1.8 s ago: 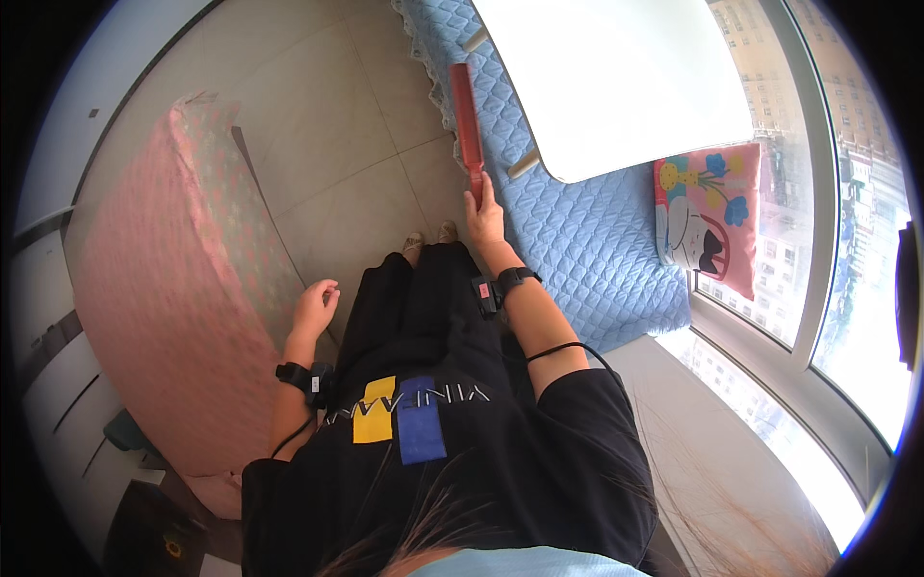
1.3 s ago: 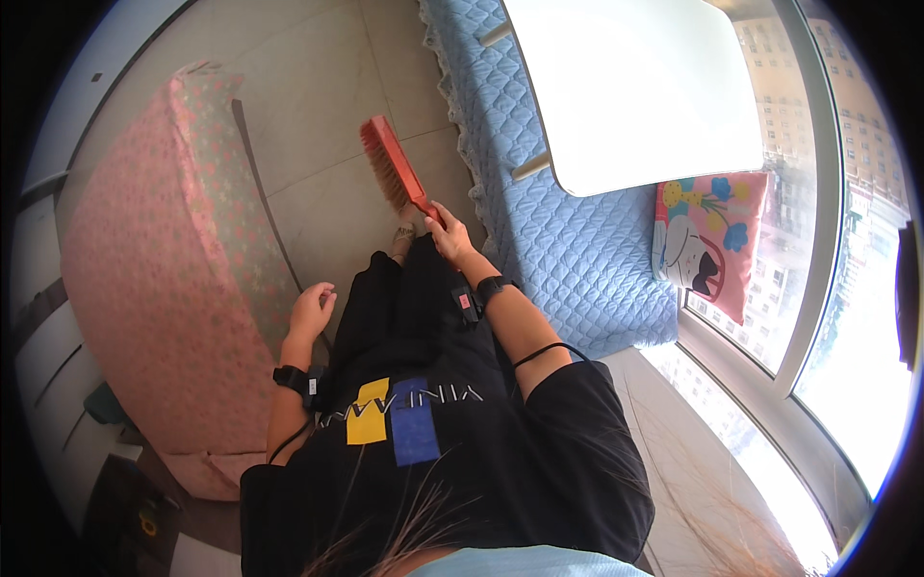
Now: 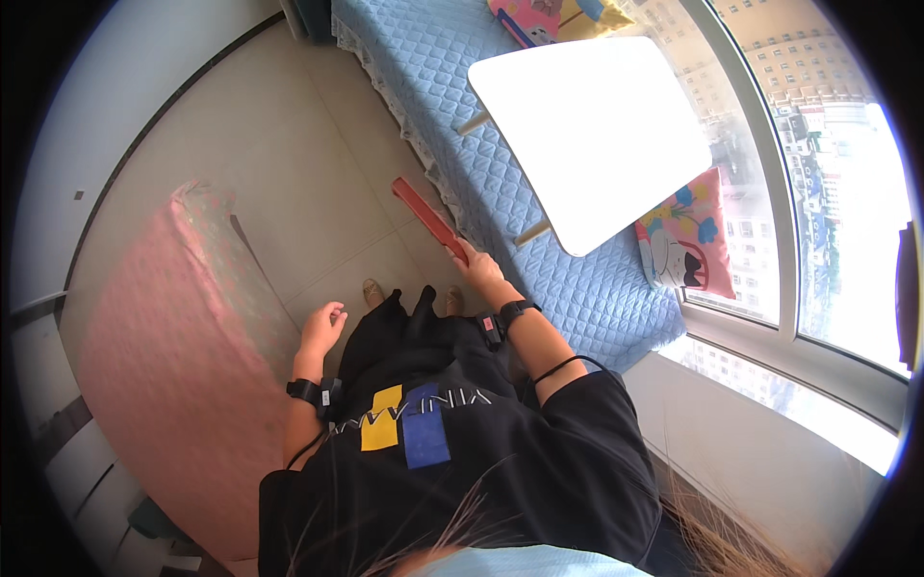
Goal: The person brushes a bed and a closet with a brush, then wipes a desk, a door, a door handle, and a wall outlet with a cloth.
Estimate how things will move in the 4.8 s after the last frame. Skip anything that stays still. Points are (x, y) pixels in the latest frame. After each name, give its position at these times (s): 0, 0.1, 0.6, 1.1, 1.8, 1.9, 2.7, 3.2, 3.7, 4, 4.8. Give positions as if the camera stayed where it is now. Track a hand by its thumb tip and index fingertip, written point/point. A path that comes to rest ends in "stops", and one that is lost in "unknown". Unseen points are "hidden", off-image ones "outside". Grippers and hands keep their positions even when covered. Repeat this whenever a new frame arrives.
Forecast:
red hand brush: (432, 221) (418, 209) (464, 99) (352, 46) outside outside outside outside (415, 61) (403, 266) (380, 413)
left hand: (342, 313)/(338, 306) (327, 303)/(324, 295) (287, 239)/(287, 233) (258, 154)/(259, 153) (312, 20)/(314, 29) (316, 17)/(319, 28) outside/(405, 8) outside/(408, 35) (318, 131)/(332, 159) (294, 237)/(303, 249) (346, 404)/(332, 399)
right hand: (455, 262)/(461, 236) (447, 248)/(456, 224) (443, 138)/(467, 133) (362, 87)/(376, 68) (331, 16)/(345, 7) (330, 12)/(345, 4) outside (368, 12)/(401, 3) (317, 119)/(334, 122) (299, 221)/(310, 255) (316, 371)/(320, 396)

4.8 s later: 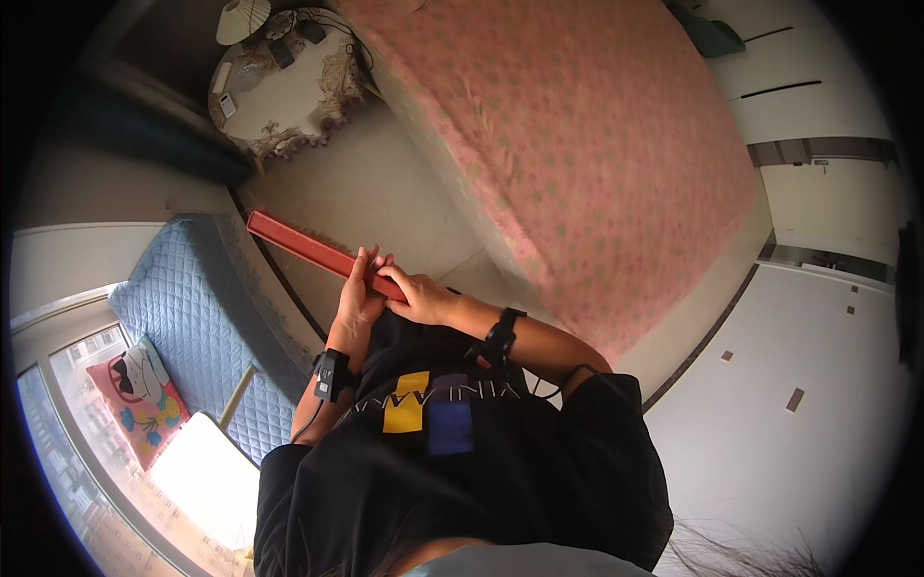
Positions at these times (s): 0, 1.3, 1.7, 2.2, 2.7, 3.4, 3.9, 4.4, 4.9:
red hand brush: (321, 255) (526, 70) (388, 90) (480, 30) (358, 41) (418, 21) (490, 88) (518, 335) (519, 189)
left hand: (364, 251)/(382, 250) (384, 126)/(390, 136) (345, 106)/(351, 116) (319, 96)/(327, 106) (311, 102)/(318, 111) (314, 99)/(320, 110) (343, 90)/(343, 102) (429, 122)/(423, 131) (473, 136)/(464, 142)
right hand: (390, 300)/(387, 271) (520, 104)/(531, 93) (417, 125)/(419, 108) (463, 49)/(475, 46) (387, 61)/(390, 49) (425, 49)/(438, 41) (476, 118)/(487, 120) (489, 320)/(488, 332) (494, 230)/(502, 229)

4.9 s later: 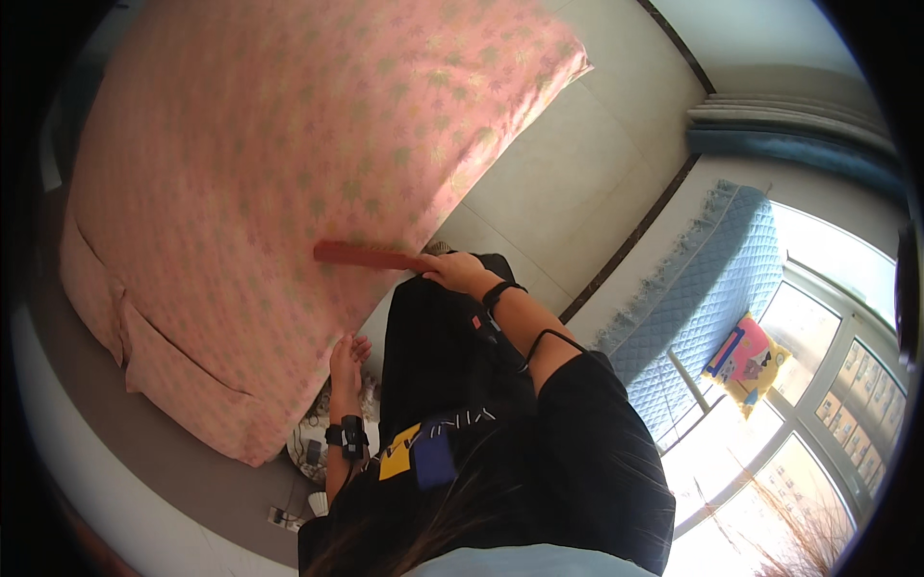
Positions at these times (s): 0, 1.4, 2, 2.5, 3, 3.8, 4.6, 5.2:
red hand brush: (375, 258) (551, 42) outside (579, 16) (512, 67) (446, 32) (415, 10) outside
left hand: (347, 340)/(355, 336) (497, 169)/(496, 176) (533, 79)/(536, 89) (604, 21)/(612, 25) (528, 52)/(534, 54) (467, 12)/(465, 24) outside/(415, 2) outside
right hand: (434, 275)/(429, 258) (591, 92)/(587, 82) (631, 17)/(630, 13) (667, 26)/(649, 10) outside outside outside unknown

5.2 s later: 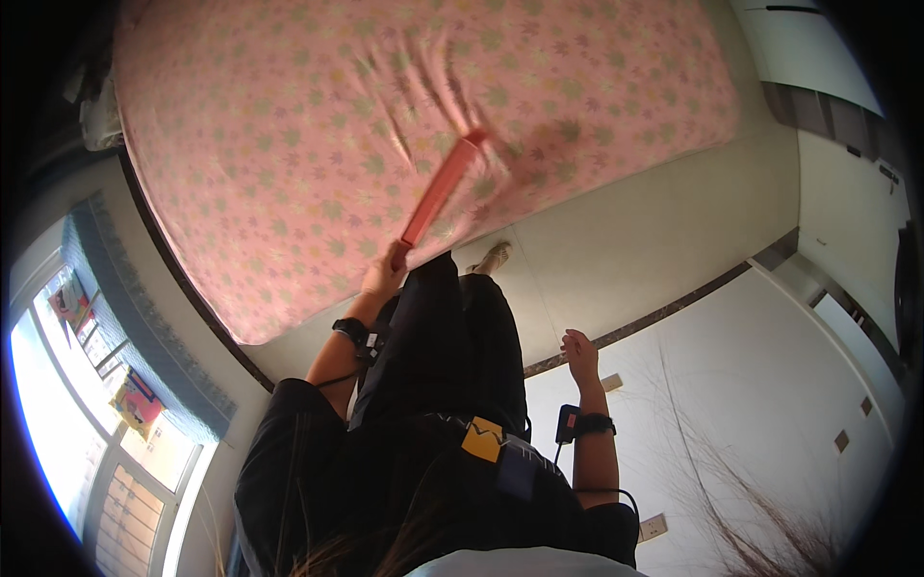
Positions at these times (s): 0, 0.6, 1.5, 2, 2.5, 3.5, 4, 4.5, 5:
red hand brush: (439, 198) (559, 189) (656, 215) (564, 70) (653, 80) (698, 71) (748, 109) hidden outside
left hand: (392, 250)/(385, 232) (523, 248)/(521, 227) (616, 231)/(620, 211) (600, 138)/(590, 123) (641, 123)/(631, 113) (709, 120)/(699, 110) (749, 136)/(739, 124) (807, 38)/(798, 33) outside
right hand: (568, 338)/(568, 334) (619, 345)/(618, 343) (680, 306)/(677, 304) (710, 253)/(706, 252) (727, 265)/(723, 265) (780, 249)/(777, 248) (815, 166)/(812, 165) (821, 64)/(812, 52) unknown

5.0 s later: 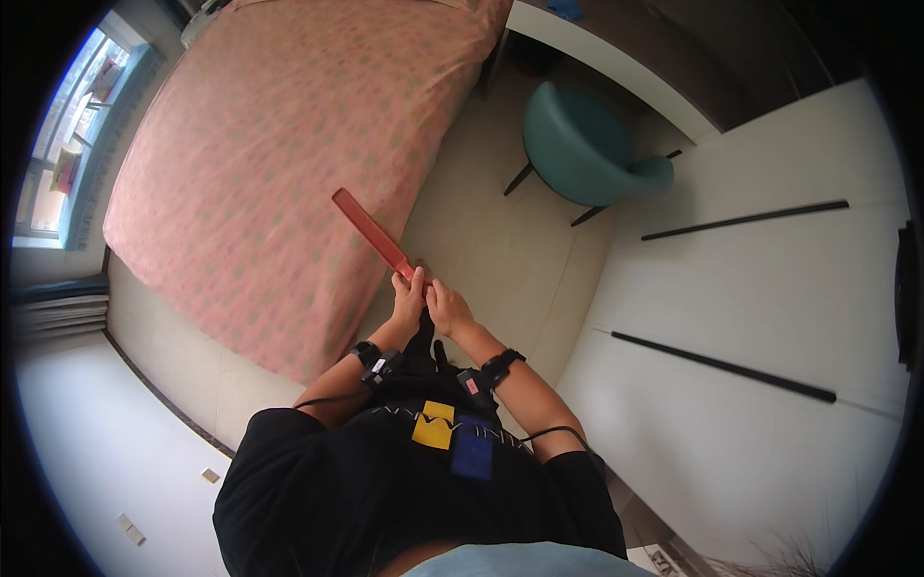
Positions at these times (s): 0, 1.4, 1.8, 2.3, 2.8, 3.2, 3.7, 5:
red hand brush: (381, 242) (435, 78) (504, 52) (472, 49) (474, 27) (503, 36) (416, 12) (426, 21)
left hand: (413, 268)/(411, 269) (383, 152)/(398, 169) (378, 116)/(392, 131) (406, 87)/(415, 101) (445, 49)/(449, 61) (435, 46)/(439, 59) (455, 16)/(457, 22) (458, 23)/(456, 29)
right hand: (427, 286)/(428, 280) (465, 104)/(472, 108) (509, 71)/(516, 78) (500, 62)/(506, 67) (498, 42)/(502, 48) (502, 47)/(506, 57) (463, 20)/(461, 26) outside

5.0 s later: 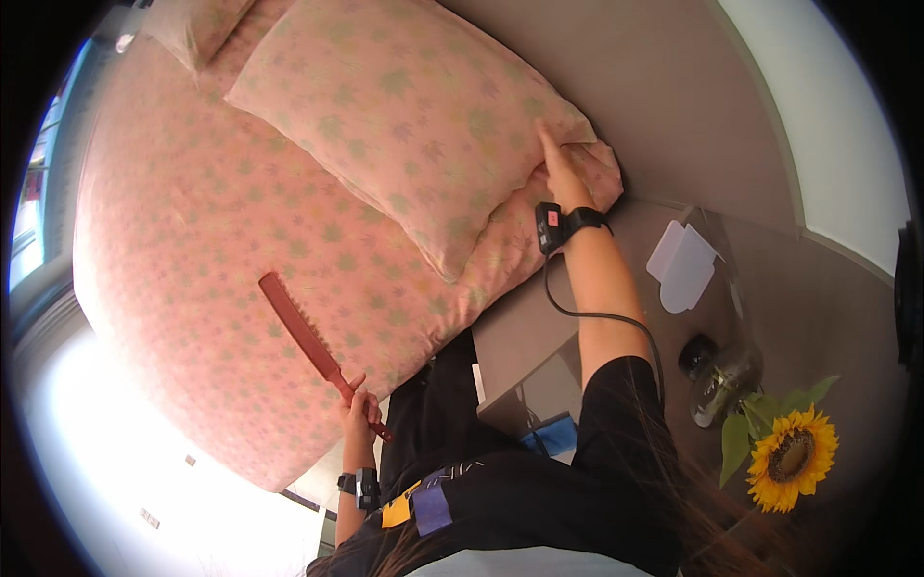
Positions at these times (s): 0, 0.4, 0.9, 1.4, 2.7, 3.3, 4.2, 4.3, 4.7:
red hand brush: (310, 343) (267, 310) (253, 293) (217, 306) (240, 283) (238, 284) (239, 288) (260, 273) (270, 275)
pink leaf-patterned pillow: (409, 123) (341, 123) (274, 196) (253, 232) (279, 211) (273, 202) (266, 205) (291, 184) (302, 191)
left hand: (363, 387)/(363, 374) (343, 338)/(326, 319) (333, 333)/(312, 319) (289, 357)/(292, 348) (315, 330)/(318, 331) (316, 334)/(312, 322) (309, 346)/(311, 345) (321, 332)/(324, 333) (345, 312)/(328, 296)
right hand: (551, 124)/(555, 132) (394, 234)/(401, 211) (362, 336)/(359, 327) (501, 148)/(502, 127) (572, 185)/(562, 201) (522, 125)/(533, 98) (539, 151)/(568, 142) (576, 153)/(602, 151) (530, 220)/(546, 221)

